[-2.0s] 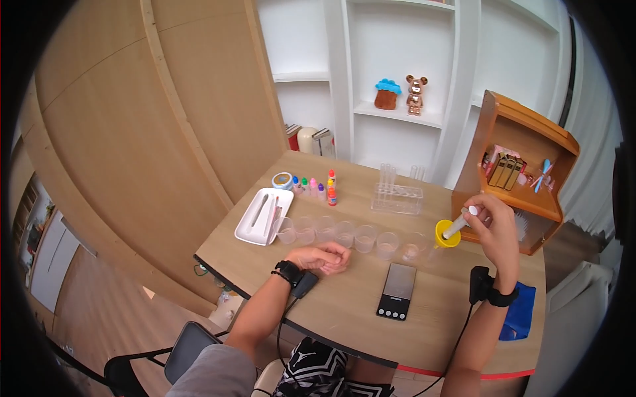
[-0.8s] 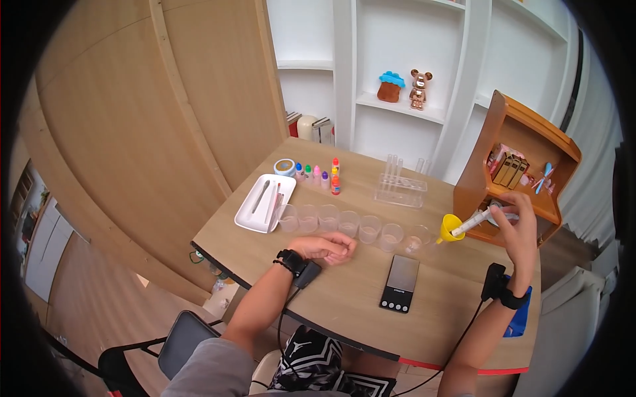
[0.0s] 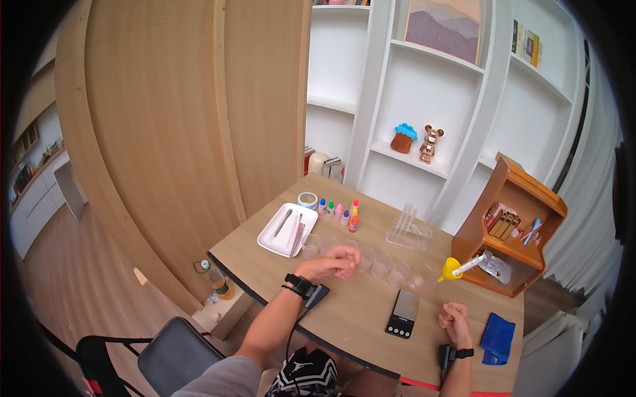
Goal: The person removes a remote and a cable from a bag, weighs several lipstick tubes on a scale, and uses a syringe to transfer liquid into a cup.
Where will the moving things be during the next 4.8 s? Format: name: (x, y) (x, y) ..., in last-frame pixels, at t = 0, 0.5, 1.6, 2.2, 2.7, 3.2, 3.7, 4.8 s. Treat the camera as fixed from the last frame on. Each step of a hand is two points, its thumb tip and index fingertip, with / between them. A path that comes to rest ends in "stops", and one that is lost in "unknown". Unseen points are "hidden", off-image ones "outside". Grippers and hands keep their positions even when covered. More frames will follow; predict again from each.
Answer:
clear glass stirring rod: hidden hidden (419, 295) (462, 291) (470, 297) (469, 298) hidden (464, 298)
translucent plastic cup: (310, 245) (310, 245) (310, 245) (310, 245) (308, 245) (305, 244) (302, 243) (294, 238)
left hand: (354, 264)/(349, 267) (292, 227)/(286, 226) (404, 286)/(404, 289) (397, 288)/(395, 292) (306, 251)/(306, 230) (311, 255)/(308, 232) (310, 253)/(305, 233) (304, 253)/(302, 237)
right hand: (447, 304)/(453, 317) (447, 304)/(453, 315) (428, 322)/(430, 297) (488, 293)/(475, 292) (487, 293)/(473, 296) (485, 293)/(470, 297) unknown

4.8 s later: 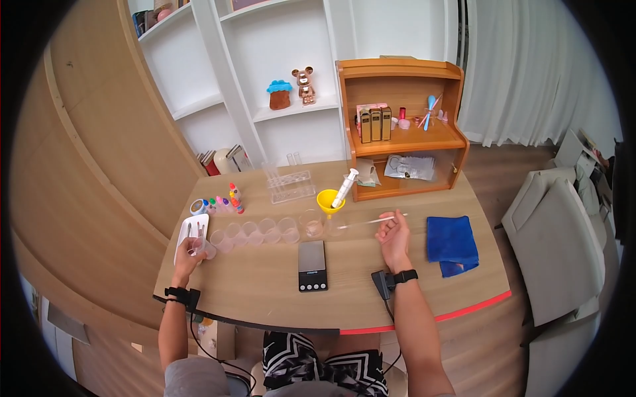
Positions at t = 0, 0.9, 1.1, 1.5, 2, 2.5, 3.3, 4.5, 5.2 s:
clear glass stirring rod: (374, 221) (378, 220) (379, 220) (375, 222) (369, 224) (368, 231) (323, 243) (320, 238) (330, 235)
translucent plastic cup: (197, 247) (304, 250) (307, 250) stops
left hand: (207, 256)/(200, 243) (306, 261)/(302, 240) (311, 263)/(309, 241) (308, 268)/(309, 243) (305, 269)/(312, 248) (305, 266)/(310, 242) stops
right hand: (400, 210)/(383, 217) (397, 208)/(384, 216) (398, 209)/(385, 216) (397, 209)/(385, 217) (396, 209)/(382, 217) (392, 211)/(375, 221) (309, 233)/(313, 237) (304, 232)/(307, 235) (326, 224)/(325, 237)

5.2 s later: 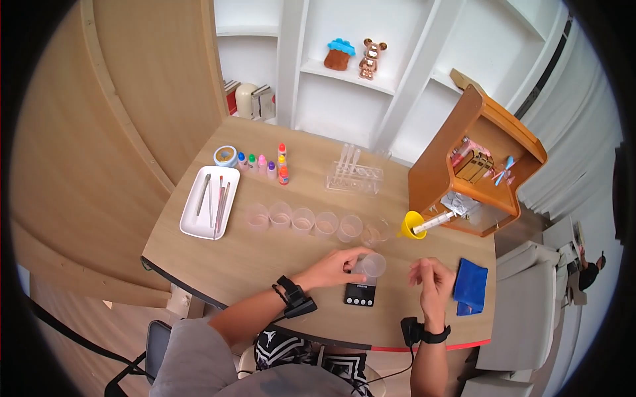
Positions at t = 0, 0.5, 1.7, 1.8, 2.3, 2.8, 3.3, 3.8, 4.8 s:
clear glass stirring rod: (407, 263) (410, 250) (390, 233) (384, 235) (406, 241) (398, 241) stops
right hand: (422, 260)/(411, 270) (436, 246)/(420, 247) (397, 248)/(394, 235) (390, 243)/(386, 232) (432, 245)/(425, 241) (399, 280)/(399, 287) (368, 303)/(381, 306) (350, 303)/(380, 299) (358, 303)/(380, 300)

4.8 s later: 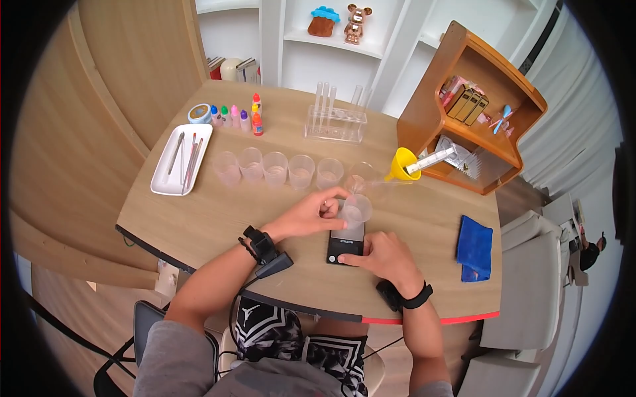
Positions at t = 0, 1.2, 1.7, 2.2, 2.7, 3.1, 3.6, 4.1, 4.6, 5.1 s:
translucent plastic cup: (355, 210) (354, 211) (356, 210) (341, 213) (184, 180) (203, 165) stops
translucent plastic cup: (227, 168) (227, 168) (227, 168) (227, 168) (227, 168) (227, 168) (227, 168) (226, 169) (269, 197) (355, 212)
left hand: (344, 227)/(353, 203) (347, 230)/(356, 200) (350, 225)/(354, 188) (342, 226)/(353, 193) (189, 192)/(182, 159) (207, 173)/(202, 143) (217, 178)/(216, 140) (223, 182)/(224, 153) (268, 215)/(271, 175) (350, 227)/(361, 197)
right hand: (342, 262)/(370, 260) (356, 261)/(371, 261) (361, 255)/(369, 258) (365, 250)/(370, 254) (366, 247)/(370, 252) (369, 244)/(372, 249) stops

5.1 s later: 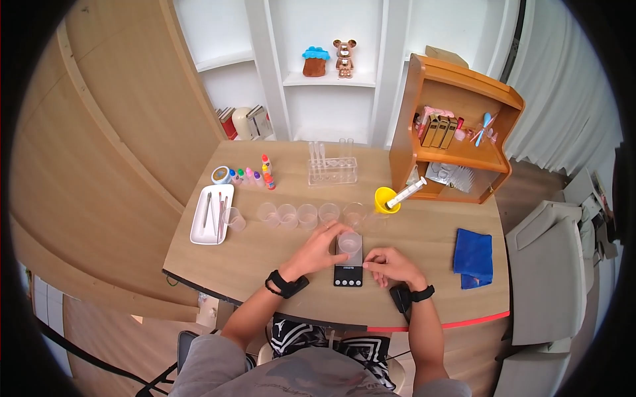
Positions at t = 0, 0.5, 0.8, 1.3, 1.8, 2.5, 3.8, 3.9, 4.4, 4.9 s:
clear glass stirring rod: (369, 216) (369, 216) (366, 218) (377, 233) (357, 237) (362, 240) (364, 240) (367, 240) (385, 229) (372, 214)
right hand: (366, 265)/(367, 268) (387, 234)/(388, 228) (375, 227)/(379, 214) (403, 225)/(399, 228) (359, 236)/(360, 240) (362, 234)/(363, 239) (361, 237)/(361, 241) (362, 236)/(363, 239) (398, 219)/(393, 224) (381, 214)/(379, 208)

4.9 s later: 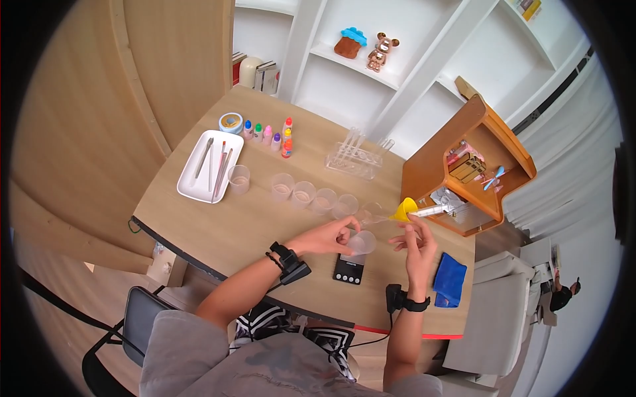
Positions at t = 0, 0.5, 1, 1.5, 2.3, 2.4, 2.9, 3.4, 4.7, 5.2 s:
translucent plastic cup: (361, 243) (361, 244) (361, 244) (361, 244) (361, 244) (361, 244) (361, 244) (361, 244) (308, 236) (258, 188)
left hand: (353, 254)/(358, 235) (342, 257)/(334, 246) (337, 274)/(331, 250) (339, 264)/(328, 248) (337, 262)/(324, 251) (338, 261)/(324, 251) (338, 261)/(324, 251) (337, 261)/(325, 252) (309, 251)/(315, 223) (257, 199)/(263, 174)
right hand: (410, 226)/(407, 219) (392, 264)/(388, 267) (357, 270)/(370, 264) (348, 276)/(370, 257) (351, 279)/(369, 253) (353, 279)/(369, 254) (352, 279)/(369, 253) (357, 280)/(368, 254) (362, 278)/(367, 260) (364, 277)/(367, 262)

